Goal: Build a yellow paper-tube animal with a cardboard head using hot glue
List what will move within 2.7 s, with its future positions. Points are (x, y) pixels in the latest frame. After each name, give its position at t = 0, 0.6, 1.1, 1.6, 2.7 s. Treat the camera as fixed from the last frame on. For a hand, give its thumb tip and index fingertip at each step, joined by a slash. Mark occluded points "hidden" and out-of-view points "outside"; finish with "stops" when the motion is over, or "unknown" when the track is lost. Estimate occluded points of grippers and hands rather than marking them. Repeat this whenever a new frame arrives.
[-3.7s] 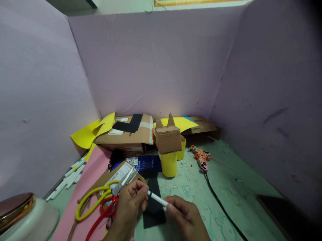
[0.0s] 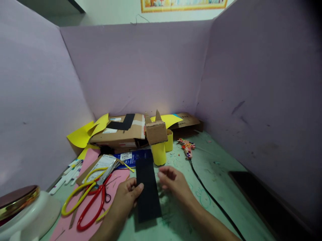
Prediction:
black paper strip: (148, 189) (137, 181) (138, 179) (136, 178) (120, 170)
yellow paper-tube animal with cardboard head: (158, 139) (157, 139) (158, 140) (159, 141) (151, 160)
left hand: (146, 184)/(142, 190) (138, 176)/(135, 182) (138, 175)/(135, 182) (136, 174)/(133, 181) (123, 168)/(115, 178)
right hand: (157, 174)/(161, 174) (160, 134)/(158, 120) (162, 137)/(158, 122) (165, 140)/(161, 124) (161, 168)/(155, 138)

